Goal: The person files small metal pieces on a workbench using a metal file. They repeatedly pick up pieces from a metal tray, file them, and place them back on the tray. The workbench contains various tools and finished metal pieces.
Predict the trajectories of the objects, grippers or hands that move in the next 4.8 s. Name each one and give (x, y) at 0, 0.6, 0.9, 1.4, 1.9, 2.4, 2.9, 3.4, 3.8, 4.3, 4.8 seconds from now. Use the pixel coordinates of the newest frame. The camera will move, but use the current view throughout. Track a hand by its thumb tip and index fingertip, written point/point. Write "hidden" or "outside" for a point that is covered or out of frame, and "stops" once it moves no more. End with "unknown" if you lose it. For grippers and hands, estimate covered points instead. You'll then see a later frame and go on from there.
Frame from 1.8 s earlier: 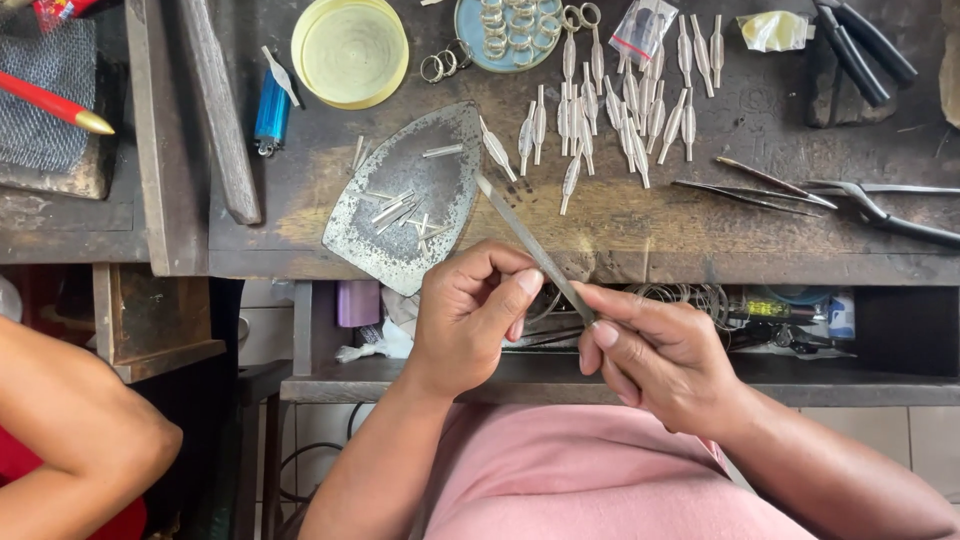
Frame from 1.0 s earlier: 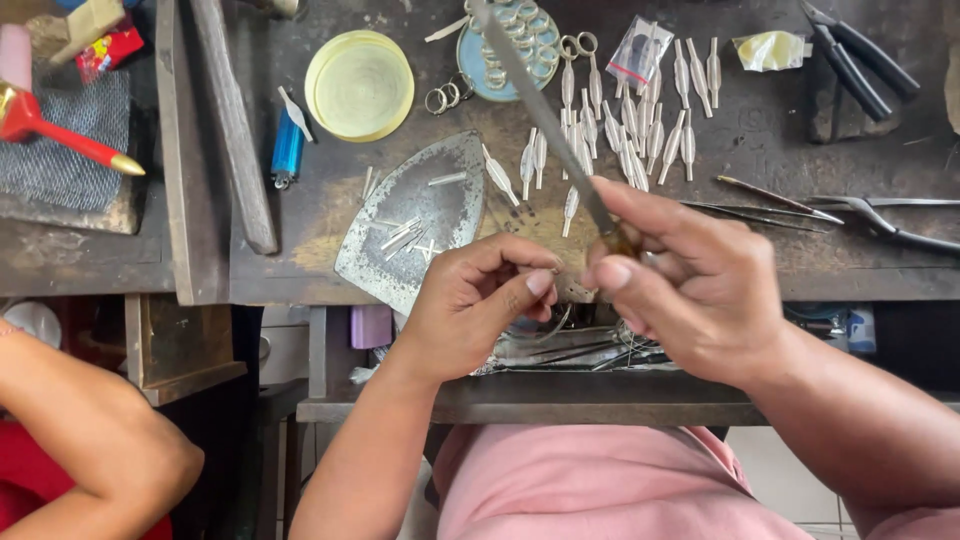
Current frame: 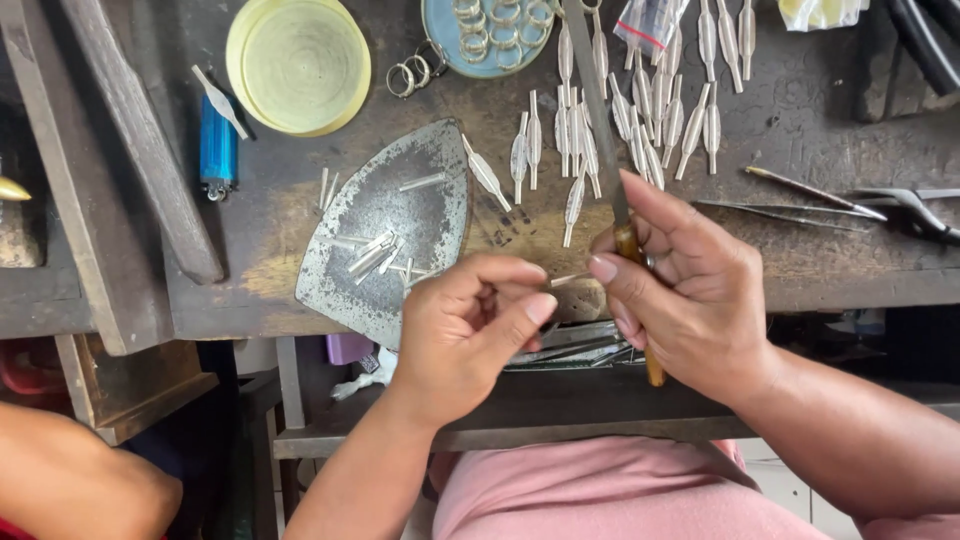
metal file with amber handle: (610, 177) (579, 196) (569, 195) (588, 239) (600, 391) (595, 370) (594, 371) (590, 382) (581, 344) (583, 349) (583, 365)
small silver metal strip: (562, 280) (533, 276) (560, 295) (541, 307) (556, 362) (586, 378) (582, 376) (572, 379) (583, 370) (584, 378) (569, 368)
left hand: (549, 307)/(544, 284) (531, 289)/(539, 277) (556, 304)/(561, 306) (534, 311)/(536, 324) (550, 365)/(543, 392) (578, 380)/(571, 407) (570, 376)/(568, 402) (561, 378)/(555, 409) (571, 372)/(563, 401) (578, 380)/(571, 411) (560, 371)/(555, 397)
right hand: (600, 270)/(623, 176) (590, 290)/(604, 210) (578, 297)/(591, 209) (620, 318)/(613, 244) (631, 420)/(605, 373) (629, 413)/(608, 363) (625, 422)/(607, 363) (625, 427)/(605, 376) (616, 398)/(597, 343) (613, 396)/(594, 342) (609, 405)/(591, 351)

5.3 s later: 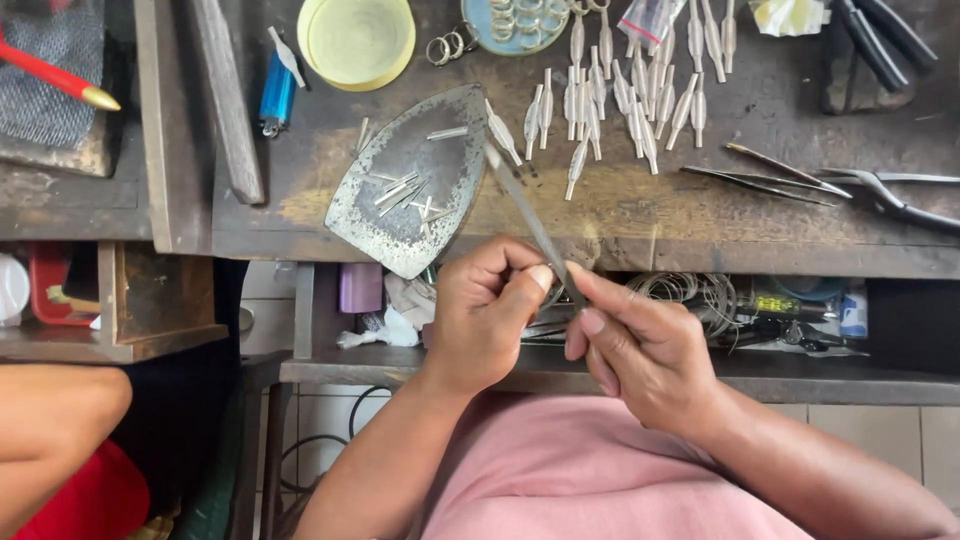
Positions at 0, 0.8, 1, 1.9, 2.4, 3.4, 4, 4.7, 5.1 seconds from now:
metal file with amber handle: (569, 282) (573, 291) (571, 282) (562, 269) (562, 255) (561, 279) (565, 271) (557, 252) (572, 289)
right hand: (591, 323)/(575, 270) (606, 339)/(582, 287) (600, 324)/(581, 272) (592, 318)/(574, 264) (594, 305)/(578, 256) (590, 323)/(572, 273) (594, 315)/(576, 265) (590, 307)/(574, 253) (595, 327)/(575, 275)

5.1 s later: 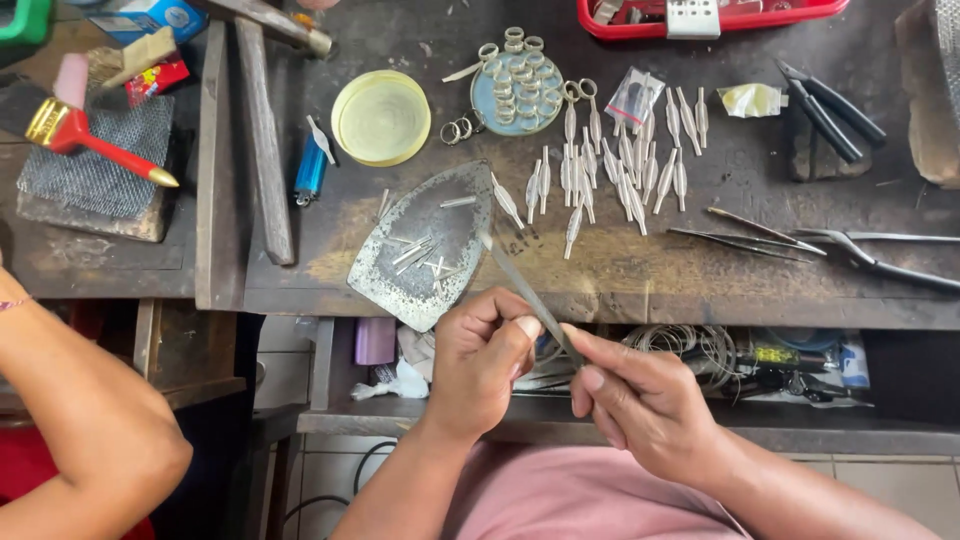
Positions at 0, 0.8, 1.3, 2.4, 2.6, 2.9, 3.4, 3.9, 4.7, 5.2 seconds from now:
metal file with amber handle: (567, 343) (594, 273) (612, 222) (589, 208) (590, 210) (590, 207) (590, 221) (605, 241) (589, 385) (588, 369)
small silver metal strip: (540, 321) (563, 315) (538, 203) (520, 185) (521, 183) (522, 183) (534, 208) (548, 259) (565, 365) (585, 379)
left hand: (531, 321)/(526, 343) (555, 326)/(561, 327) (536, 225)/(543, 203) (514, 198)/(520, 181) (517, 197)/(520, 174) (517, 195)/(519, 165) (530, 212)/(536, 205) (539, 265)/(549, 265) (557, 366)/(557, 383) (576, 381)/(574, 400)
right hand: (590, 379)/(568, 330) (625, 323)/(608, 266) (629, 249)/(614, 197) (615, 248)/(601, 196) (614, 247)/(599, 198) (615, 245)/(599, 196) (612, 254)/(597, 204) (632, 268)/(604, 227) (617, 417)/(594, 369) (618, 409)/(595, 358)

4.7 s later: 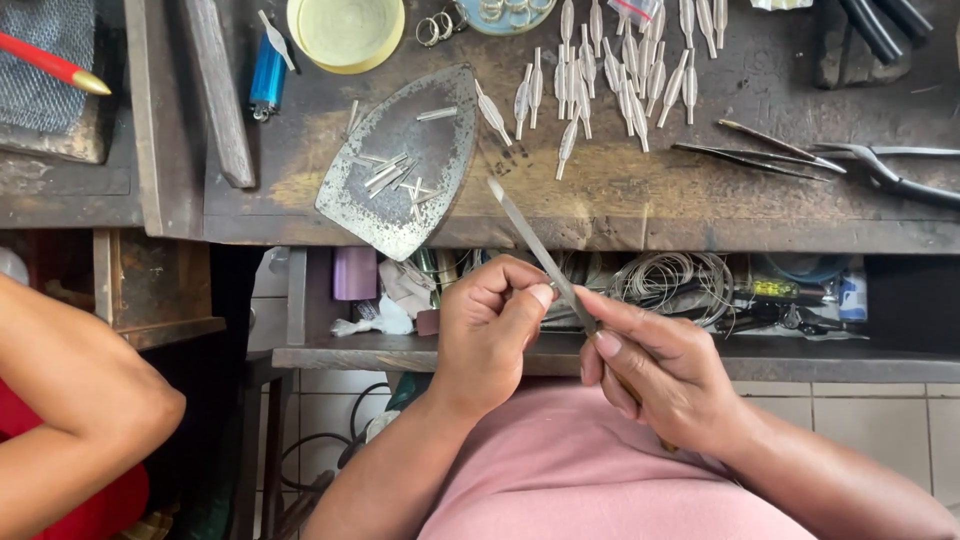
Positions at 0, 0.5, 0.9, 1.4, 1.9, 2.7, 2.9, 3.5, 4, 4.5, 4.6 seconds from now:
metal file with amber handle: (579, 309) (578, 292) (582, 299) (577, 298) (572, 290) (611, 220) (609, 259) (568, 281) (565, 269) (570, 284) (568, 285)
small silver metal strip: (554, 288) (576, 303) (557, 278) (549, 274) (549, 270) (575, 294) (560, 290) (563, 291) (560, 280) (548, 270) (550, 274)
left hand: (544, 289)/(545, 307) (565, 305)/(562, 325) (550, 281)/(549, 300) (542, 277)/(542, 296) (542, 273)/(544, 290) (566, 296)/(562, 314) (547, 294)/(560, 298) (553, 295)/(553, 307) (551, 282)/(553, 298) (543, 273)/(544, 290) (542, 273)/(544, 290)
right hand: (608, 343)/(584, 292) (609, 334)/(586, 280) (613, 342)/(593, 287) (606, 336)/(581, 283) (601, 331)/(578, 276) (645, 284)/(632, 222) (641, 315)/(629, 255) (604, 327)/(580, 275) (601, 320)/(579, 269) stops

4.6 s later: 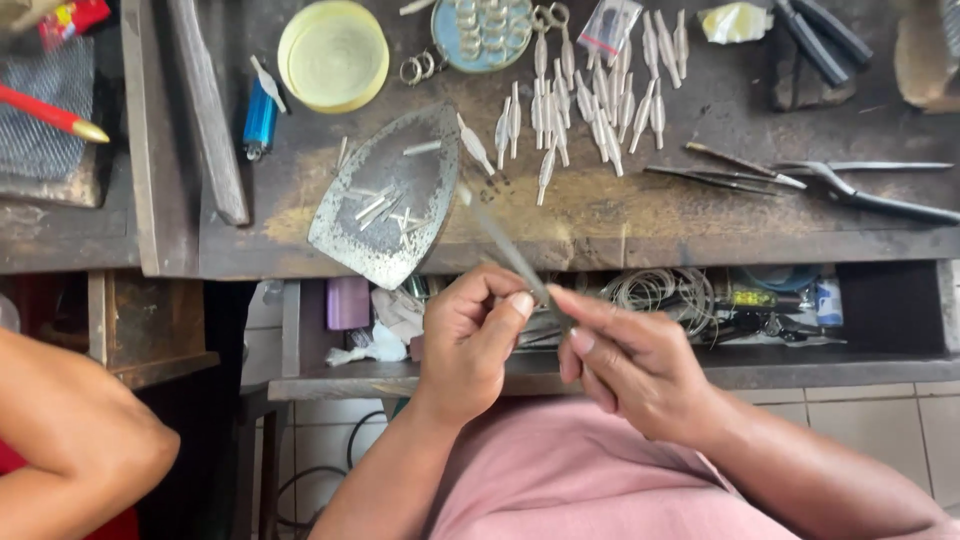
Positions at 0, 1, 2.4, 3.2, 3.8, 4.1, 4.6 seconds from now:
metal file with amber handle: (549, 305) (615, 153) (573, 182) (573, 187) (578, 184) (561, 181) (552, 185)
small silver metal strip: (531, 295) (504, 223) (409, 103) (426, 152) stops
left hand: (524, 295)/(526, 311) (496, 236)/(509, 230) (402, 105)/(399, 83) (429, 154)/(412, 123) (378, 98)/(344, 154) (436, 175)/(425, 151) (409, 236)/(406, 240)
right hand: (579, 336)/(554, 288) (654, 226)/(639, 151) (596, 223)/(581, 166) (597, 229)/(586, 171) (606, 229)/(586, 172) (582, 218)/(565, 166) (574, 220)/(557, 177)

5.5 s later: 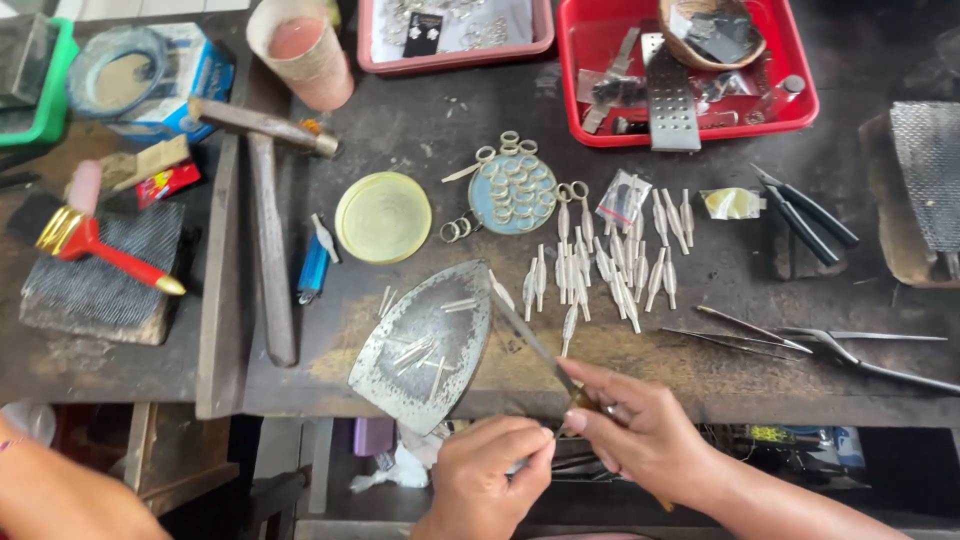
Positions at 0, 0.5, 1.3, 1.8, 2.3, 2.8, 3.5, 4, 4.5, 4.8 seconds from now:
metal file with amber handle: (571, 388) (567, 393) (555, 424) (607, 391) (601, 489) (591, 492) (568, 448) (565, 459) (568, 467) (573, 471)
small silver metal strip: (557, 432) (559, 441) (570, 476) (540, 440) (543, 438) (548, 452) (560, 452) (555, 453) (540, 447) (540, 443)
left hand: (545, 435)/(547, 441) (554, 445)/(560, 453) (566, 470)/(573, 479) (533, 447)/(541, 447) (537, 441)/(539, 463) (541, 453)/(535, 479) (552, 451)/(548, 469) (550, 456)/(542, 480) (532, 451)/(530, 461) (534, 444)/(532, 459)
right hand: (573, 418)/(561, 360) (568, 427)/(557, 365) (570, 460)/(557, 409) (643, 441)/(621, 385) (628, 517)/(599, 468) (618, 518)/(591, 474) (601, 486)/(574, 441) (594, 485)/(569, 444) (600, 500)/(571, 457) (600, 500)/(572, 456)

